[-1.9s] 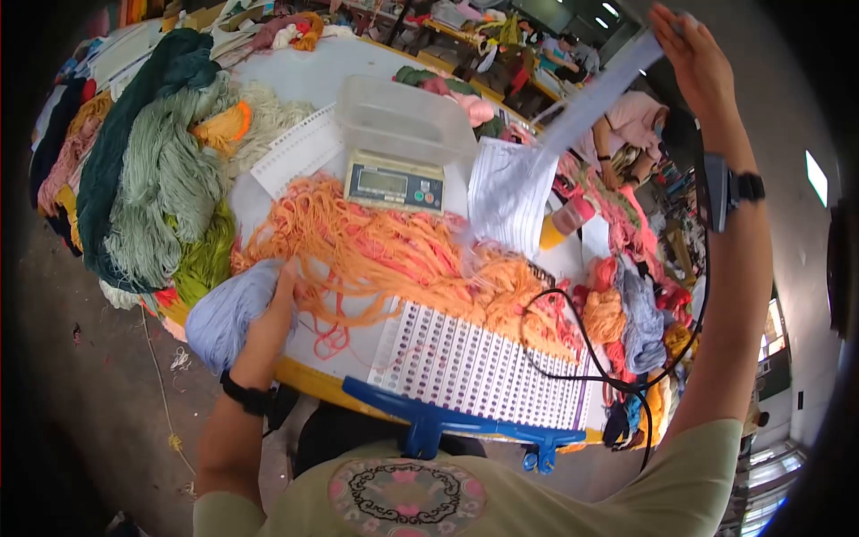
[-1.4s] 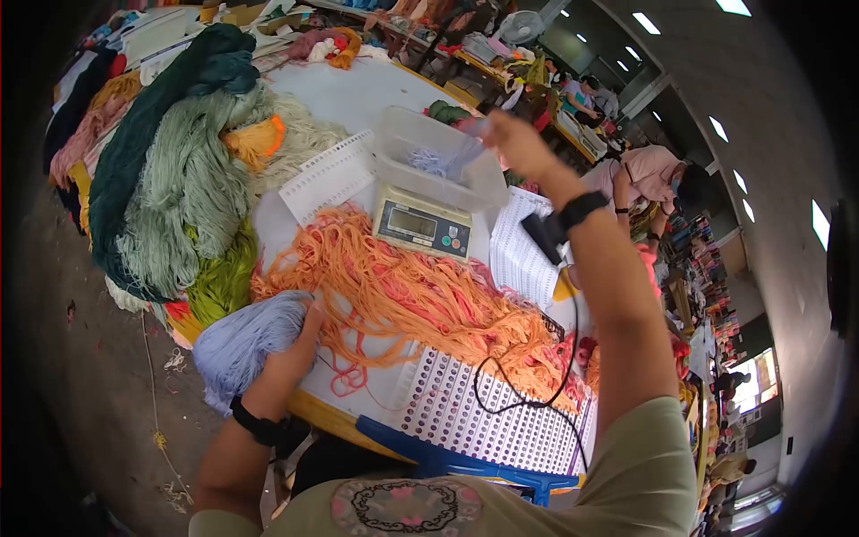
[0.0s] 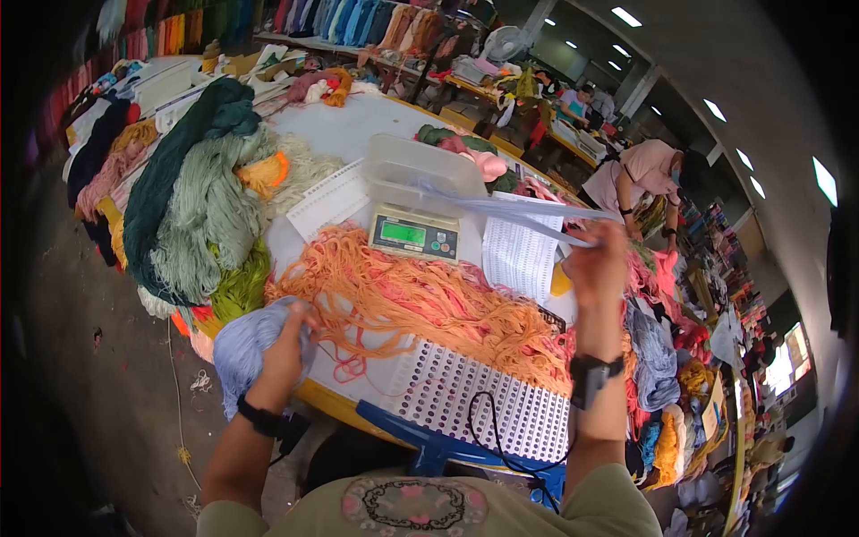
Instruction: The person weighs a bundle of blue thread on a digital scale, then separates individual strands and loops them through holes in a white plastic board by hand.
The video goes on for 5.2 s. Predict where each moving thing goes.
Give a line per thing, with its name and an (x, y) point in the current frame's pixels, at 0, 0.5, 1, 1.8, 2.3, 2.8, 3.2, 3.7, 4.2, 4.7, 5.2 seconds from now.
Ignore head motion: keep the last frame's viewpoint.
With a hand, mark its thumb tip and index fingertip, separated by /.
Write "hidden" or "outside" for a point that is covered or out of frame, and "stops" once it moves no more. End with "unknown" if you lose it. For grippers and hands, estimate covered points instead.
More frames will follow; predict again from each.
large light blue thread skein: (250, 346) (439, 388) (435, 385) (429, 381) (423, 381) (433, 392) (434, 392) (429, 390) (419, 403) (186, 366) (206, 350)
thin bundle of light blue strands: (510, 211) (510, 344) (495, 349) (509, 346) (458, 406) (459, 344) (461, 348) (454, 344) (474, 371) (501, 381) (549, 277)
left hand: (304, 307)/(313, 318) (494, 374)/(510, 373) (474, 349)/(485, 350) (424, 338)/(448, 339) (407, 335)/(433, 338) (425, 337)/(469, 343) (439, 340)/(467, 342) (453, 360)/(461, 353) (373, 364)/(398, 400) (51, 276)/(54, 275) (278, 299)/(290, 305)
right hand: (616, 226)/(605, 228) (520, 358)/(500, 354) (498, 362)/(489, 360) (548, 313)/(539, 314) (479, 348)/(476, 346) (463, 361)/(458, 364) (460, 365)/(451, 360) (473, 355)/(465, 355) (513, 350)/(509, 358) (624, 361)/(624, 366) (664, 169)/(648, 165)

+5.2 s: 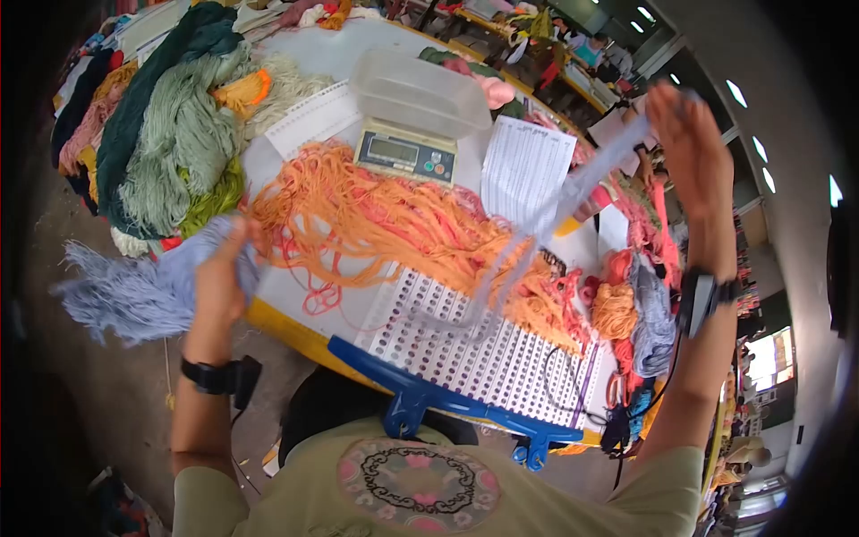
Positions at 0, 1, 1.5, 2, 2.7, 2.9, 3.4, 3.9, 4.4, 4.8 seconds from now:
large light blue thread skein: (161, 285) (220, 274) (229, 270) (230, 273) (226, 276) (225, 290) (304, 306) (245, 335) (228, 373) (216, 374)
thin bundle of light blue strands: (557, 208) (444, 116) stops
pile of orange and pink threads: (409, 231) (409, 231) (409, 231) (409, 231) (396, 226) (400, 220) (375, 204) stops
left hand: (240, 221)/(254, 226) (281, 237)/(281, 242) (286, 238)/(286, 242) (284, 235)/(284, 241) (281, 238)/(282, 240) (257, 238)/(284, 240) (298, 247)/(345, 240) (222, 303)/(239, 350) (185, 357)/(197, 371) (200, 341)/(212, 361)
right hand: (700, 108)/(683, 99) (428, 173)/(441, 127) (669, 485)/outside (587, 491)/(614, 528) (379, 273)/(380, 247) (379, 243)/(383, 224) (341, 277)/(341, 274) (394, 151)/(375, 164) (508, 4)/(504, 5) (463, 147)/(462, 126)

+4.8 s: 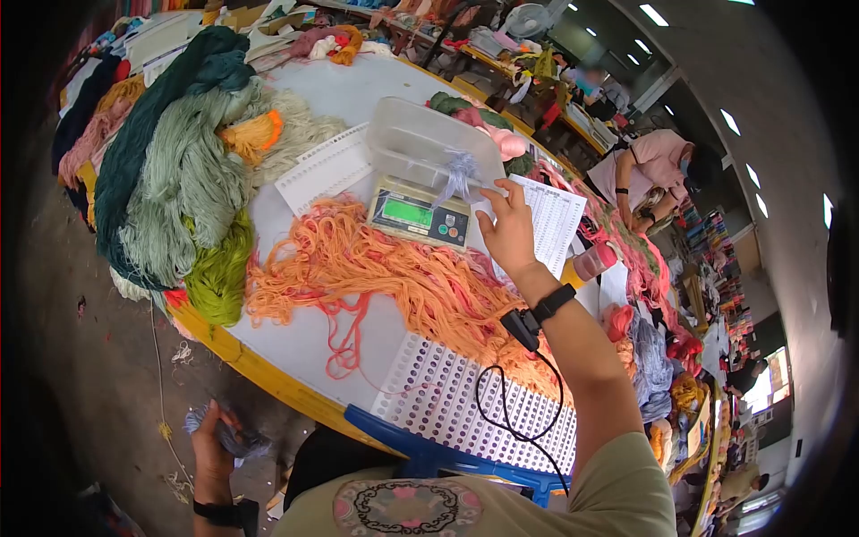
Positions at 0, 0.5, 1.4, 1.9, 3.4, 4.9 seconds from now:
large light blue thread skein: (228, 434) (240, 432) (407, 428) (396, 449) (405, 418) (100, 360)
thin bundle of light blue strands: (458, 175) (455, 185) (440, 352) (458, 312) (411, 335) (551, 402)
left hand: (210, 401)/(223, 420) (220, 398)/(254, 414) (444, 393)/(458, 367) (382, 378)/(420, 408) (429, 373)/(448, 353) unknown
right hand: (482, 216)/(482, 194) (431, 231)/(437, 229) (472, 397)/(459, 393) (545, 304)/(534, 306) (449, 386)/(441, 383) (629, 371)/(626, 380)

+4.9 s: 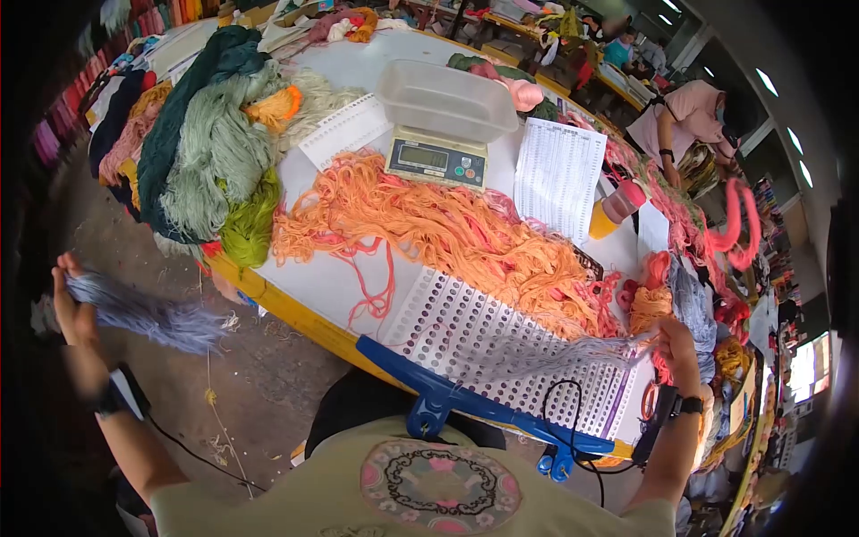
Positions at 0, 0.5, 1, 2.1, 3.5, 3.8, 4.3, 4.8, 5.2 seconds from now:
large light blue thread skein: (141, 313) (263, 294) (272, 280) (271, 280) (442, 326) (439, 324) (449, 319) (448, 315) (443, 312)
thin bundle of light blue strands: (584, 354) (572, 86) (464, 108) (461, 112) (527, 299) (527, 299) (537, 305) (534, 300) (533, 296)
left hand: (59, 268)/(64, 259) (313, 245)/(321, 264) (321, 249)/(323, 264) (325, 248)/(327, 263) (497, 298)/(510, 296) (498, 294)/(506, 294) (500, 291)/(499, 293) (500, 287)/(497, 290) (491, 290)/(494, 294)

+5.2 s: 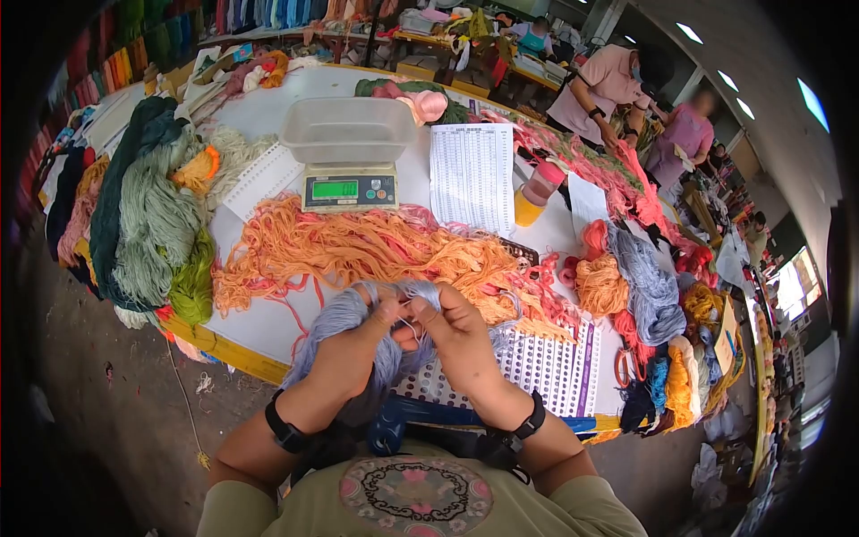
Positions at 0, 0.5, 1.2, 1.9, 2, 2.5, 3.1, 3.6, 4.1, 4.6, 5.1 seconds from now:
large light blue thread skein: (349, 329) (340, 331) (331, 362) (154, 371) (168, 374) (316, 363) (244, 338) (298, 310) (306, 309) (311, 311) (286, 316)
thin bundle of light blue strands: (423, 295) (408, 305) (399, 326) (534, 321) (528, 314) (480, 335) (469, 310) (469, 310) (469, 310) (469, 310) (460, 303)
left hand: (388, 299)/(396, 303) (331, 274)/(339, 278) (333, 337)/(339, 344) (130, 339)/(141, 308) (192, 334)/(213, 319) (350, 359)/(360, 369) (269, 304)/(286, 308) (349, 291)/(349, 293) (350, 287)/(346, 297) (350, 291)/(347, 301) (319, 281)/(316, 291)
right hand: (414, 304)/(401, 300) (405, 311)/(394, 314) (424, 300)/(421, 299) (554, 290)/(545, 276) (454, 326)/(444, 323) (396, 364)/(397, 356) (415, 315)/(407, 312) (371, 287)/(370, 288) (366, 287)/(368, 282) (362, 287)/(369, 283) (360, 292)/(368, 284)

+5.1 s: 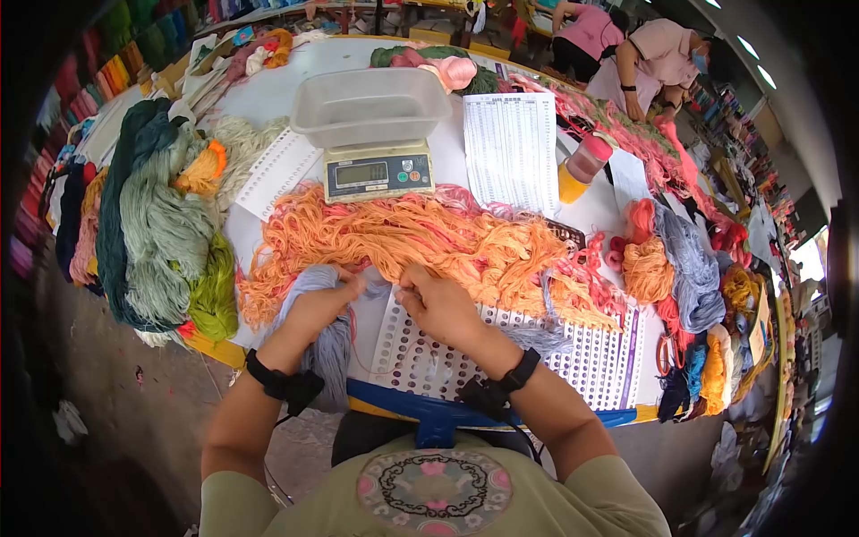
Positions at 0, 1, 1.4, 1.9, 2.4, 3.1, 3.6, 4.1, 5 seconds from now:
large light blue thread skein: (319, 325) (332, 333) (340, 339) (360, 337) (349, 344) (290, 322) (301, 312) (296, 319) (291, 317)
thin bundle of light blue strands: (534, 336) (542, 345) (514, 347) (542, 329) (368, 311) (223, 284) (240, 265) (274, 271) (297, 305)
left hand: (354, 283)/(351, 294) (360, 285)/(373, 297) (376, 305)/(397, 285) (408, 315)/(416, 311) (394, 297)/(402, 299) (376, 280)/(373, 272) (351, 288)/(341, 286) (353, 291)/(348, 289) (345, 297)/(346, 287)

